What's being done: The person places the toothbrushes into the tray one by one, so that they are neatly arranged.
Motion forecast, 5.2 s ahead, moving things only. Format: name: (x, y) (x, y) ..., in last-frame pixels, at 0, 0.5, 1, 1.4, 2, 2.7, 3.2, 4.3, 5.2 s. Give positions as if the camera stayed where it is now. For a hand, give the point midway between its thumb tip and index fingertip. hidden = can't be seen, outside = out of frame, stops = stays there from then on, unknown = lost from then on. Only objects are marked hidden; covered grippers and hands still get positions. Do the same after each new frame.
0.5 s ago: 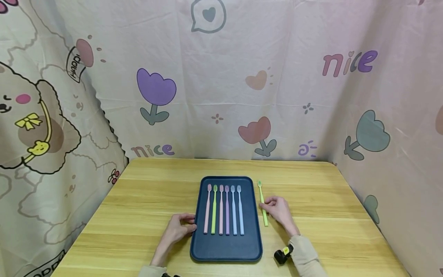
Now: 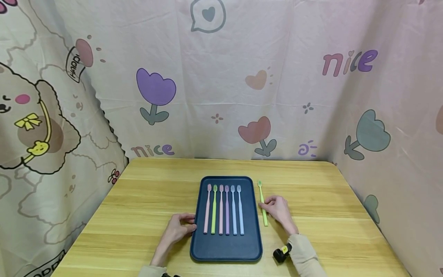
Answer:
light green toothbrush: (263, 204) (263, 204) (264, 204) (265, 204) (257, 206) (252, 208) (250, 208) stops
right hand: (259, 207) (260, 208) (260, 208) (259, 207) (252, 209) (248, 212) (245, 212) stops

